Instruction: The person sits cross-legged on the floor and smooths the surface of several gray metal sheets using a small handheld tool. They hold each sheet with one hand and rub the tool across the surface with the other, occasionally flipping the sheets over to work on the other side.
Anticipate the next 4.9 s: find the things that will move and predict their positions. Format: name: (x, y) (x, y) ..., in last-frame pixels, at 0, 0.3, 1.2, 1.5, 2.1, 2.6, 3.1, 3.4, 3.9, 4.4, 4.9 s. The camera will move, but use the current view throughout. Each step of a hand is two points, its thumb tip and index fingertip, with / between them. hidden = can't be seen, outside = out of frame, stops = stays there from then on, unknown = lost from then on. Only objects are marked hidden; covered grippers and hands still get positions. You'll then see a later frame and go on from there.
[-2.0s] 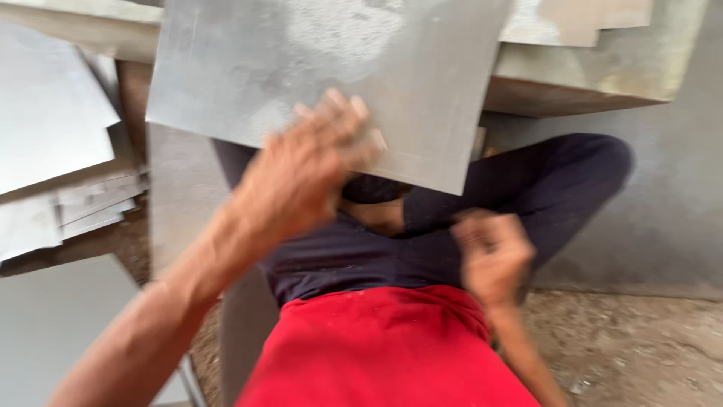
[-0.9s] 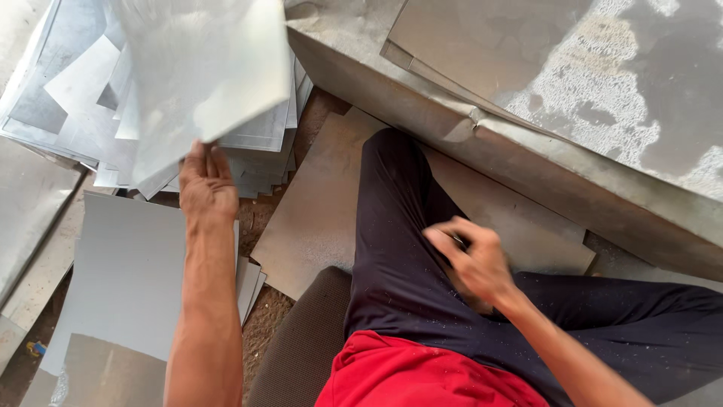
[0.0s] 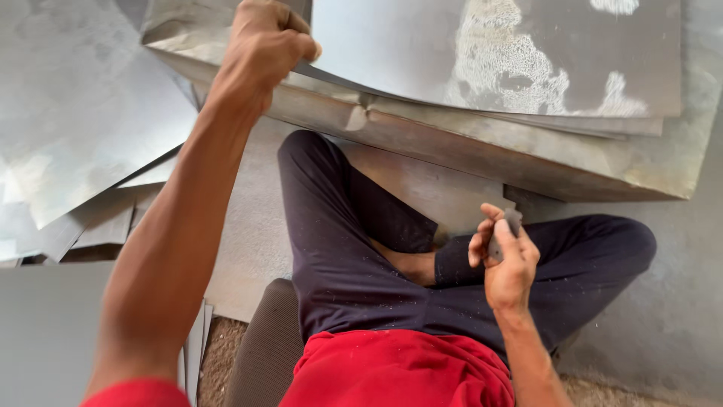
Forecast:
small dark metal hand tool: (505, 234) (564, 255) (587, 187) (546, 137) (555, 195) (635, 247) (512, 232) (587, 256) (518, 204) (607, 253) (519, 122)
gray metal sheet with white band: (497, 51) (521, 60) (374, 85) (360, 104) (365, 115) (376, 119) (388, 119) (385, 107) (366, 103) (386, 125) (374, 112)
left hand: (305, 60)/(306, 52) (331, 124)/(319, 126) (415, 175)/(487, 153) (429, 201)/(486, 169) (441, 202)/(511, 153) (449, 199)/(518, 160) (461, 199)/(530, 159) (436, 181)/(510, 159) (440, 178)/(485, 151) (355, 208)/(401, 159) (374, 171)/(427, 140)
right hand: (503, 225)/(487, 212) (571, 236)/(543, 223) (585, 197)/(595, 182) (557, 139)/(556, 134) (563, 208)/(571, 199) (632, 223)/(635, 215) (540, 222)/(547, 221) (599, 235)/(609, 227) (526, 213)/(514, 204) (612, 240)/(594, 227) (497, 150)/(492, 146)

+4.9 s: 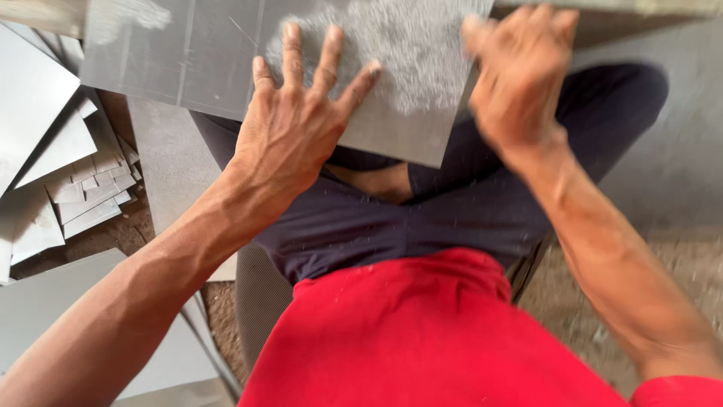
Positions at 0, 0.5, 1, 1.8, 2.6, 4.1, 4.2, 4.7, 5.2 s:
small dark metal hand tool: (477, 28) (463, 122) (550, 149) (511, 165) (433, 222) (539, 111) (551, 112) (613, 150) (441, 166)
gray metal sheet with white band: (282, 51) (259, 60) (283, 59) (298, 68) (290, 53) (300, 47) (313, 47) (309, 43) (318, 46)
left hand: (306, 136)/(361, 77) (342, 133)/(390, 56) (349, 138)/(403, 76) (348, 147)/(397, 74) (329, 146)/(382, 103) (393, 119)/(462, 50) (402, 119)/(484, 46) (389, 112)/(456, 61) (394, 132)/(467, 78)
right hand: (454, 75)/(447, 71) (472, 135)/(478, 124) (550, 136)/(544, 125) (501, 142)/(509, 134) (451, 204)/(440, 198) (544, 130)/(552, 119) (551, 115)/(560, 102) (612, 133)/(601, 122) (474, 158)/(486, 145)

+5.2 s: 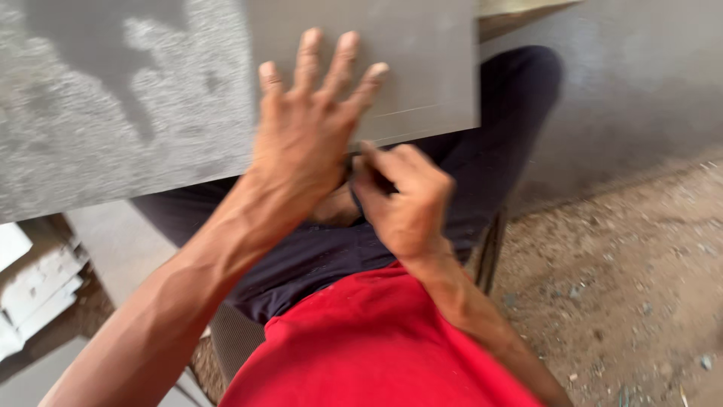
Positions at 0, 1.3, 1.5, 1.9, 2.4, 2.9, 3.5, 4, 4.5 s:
small dark metal hand tool: (359, 158) (485, 138) (386, 63) (356, 225) (404, 113) (476, 126) (407, 140) (382, 152) (351, 50)
gray metal sheet with white band: (226, 74) (226, 100) (223, 91) (235, 90) (257, 86) (244, 88) (249, 92) (220, 96) (187, 109)
left hand: (322, 139)/(372, 75) (249, 206)/(268, 124) (260, 169)/(293, 117) (274, 152)/(299, 92) (298, 159)/(326, 76) (297, 150)/(331, 87) (301, 149)/(330, 77) (279, 151)/(310, 79) (233, 156)/(273, 110)
right hand: (386, 144)/(393, 130) (485, 123)/(467, 108) (400, 82)/(397, 70) (364, 193)/(355, 193) (371, 112)/(374, 109) (482, 121)/(466, 115) (395, 134)/(398, 125) (395, 132)/(399, 120) (356, 52)/(353, 47)

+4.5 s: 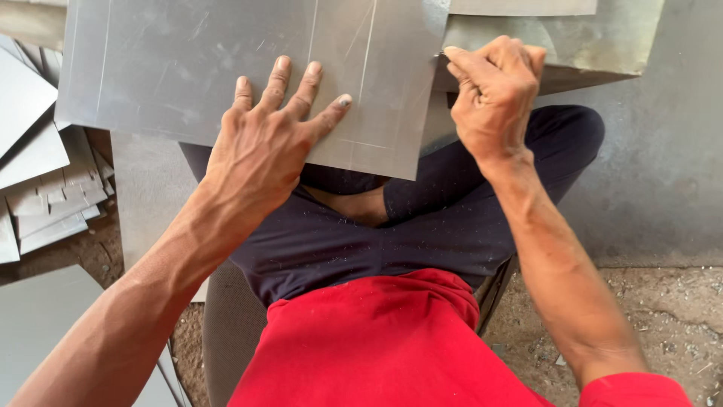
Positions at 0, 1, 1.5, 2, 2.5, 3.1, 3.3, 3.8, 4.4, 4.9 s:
small dark metal hand tool: (444, 54) (458, 156) (267, 191) (382, 232) (537, 222) (484, 67) (474, 104) (507, 120) (510, 124) (565, 166)
gray metal sheet with white band: (249, 68) (201, 86) outside outside stops
gray metal sheet with speckled white patch: (525, 7) (525, 7) (525, 7) (525, 7) outside (219, 41) (238, 45) (251, 64) (271, 64) (279, 66)
left hand: (292, 133)/(346, 96) (288, 158)/(312, 183) (121, 222)/(141, 206) (101, 119)/(17, 65) (125, 157)/(132, 88) (323, 172)/(400, 105) (339, 157)/(413, 82) (373, 134)/(453, 57) (379, 128)/(467, 43) (373, 132)/(448, 72)
right hand: (448, 57)/(448, 52) (442, 157)/(437, 154) (224, 198)/(240, 199) (358, 229)/(349, 221) (543, 213)/(535, 192) (493, 77)/(493, 67) (460, 146)/(466, 128) (515, 130)/(522, 120) (498, 136)/(505, 129) (562, 169)/(552, 151)

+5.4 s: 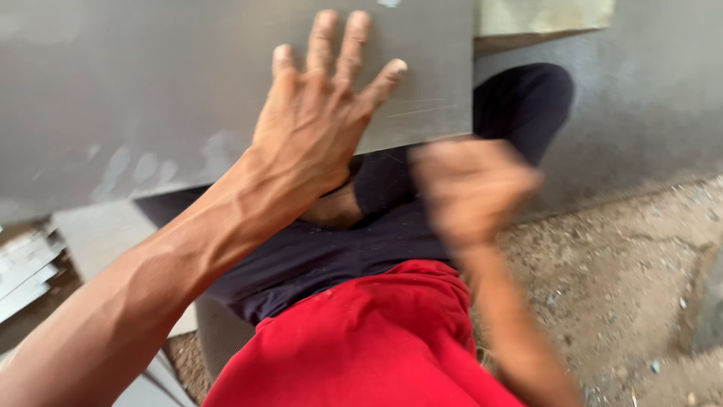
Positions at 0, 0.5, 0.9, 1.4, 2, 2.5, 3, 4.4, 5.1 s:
small dark metal hand tool: (424, 164) (423, 40) (441, 199) (417, 93) (389, 193) (361, 164) (468, 141) (491, 183) (415, 116)
gray metal sheet with speckled white patch: (220, 79) (194, 81) (233, 94) (211, 99) (259, 97) (259, 83) (250, 83) (201, 95) (199, 93)
left hand: (339, 133)/(402, 64) (326, 139)/(371, 87) (290, 193)/(337, 151) (257, 162)/(298, 108) (298, 157)/(341, 95) (343, 158)/(396, 73) (334, 144)/(370, 87) (113, 259)/(197, 185) (310, 167)/(355, 93)
right hand: (431, 142)/(440, 142) (440, 44)/(440, 43) (440, 202)/(437, 198) (424, 119)/(422, 106) (392, 200)/(403, 216) (392, 155)/(398, 158) (482, 156)/(479, 139) (496, 176)/(487, 170) (415, 153)/(416, 151)

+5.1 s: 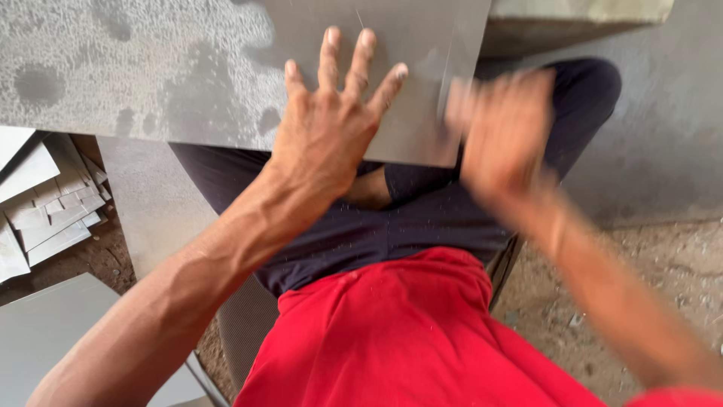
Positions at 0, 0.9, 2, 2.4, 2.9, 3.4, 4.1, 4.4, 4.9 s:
small dark metal hand tool: (454, 104) (570, 138) (475, 39) (469, 38) (534, 182) (423, 34) (471, 113) (409, 145) (485, 139)
gray metal sheet with speckled white patch: (237, 62) (268, 46) (245, 51) (249, 56) (306, 88) (258, 65) (287, 66) stops
left hand: (340, 147)/(396, 75) (379, 127)/(445, 46) (323, 123)/(391, 79) (321, 119)/(388, 61) (204, 166)/(320, 158) (280, 149)/(332, 97) (354, 118)/(407, 54) (366, 138)/(424, 57) (365, 120)/(422, 62)
right hand: (449, 142)/(450, 141) (571, 120)/(572, 109) (485, 54)/(482, 45) (487, 45)/(475, 37) (533, 170)/(528, 161) (440, 47)/(438, 37) (485, 115)/(488, 110) (421, 124)/(432, 127) (497, 150)/(497, 138)

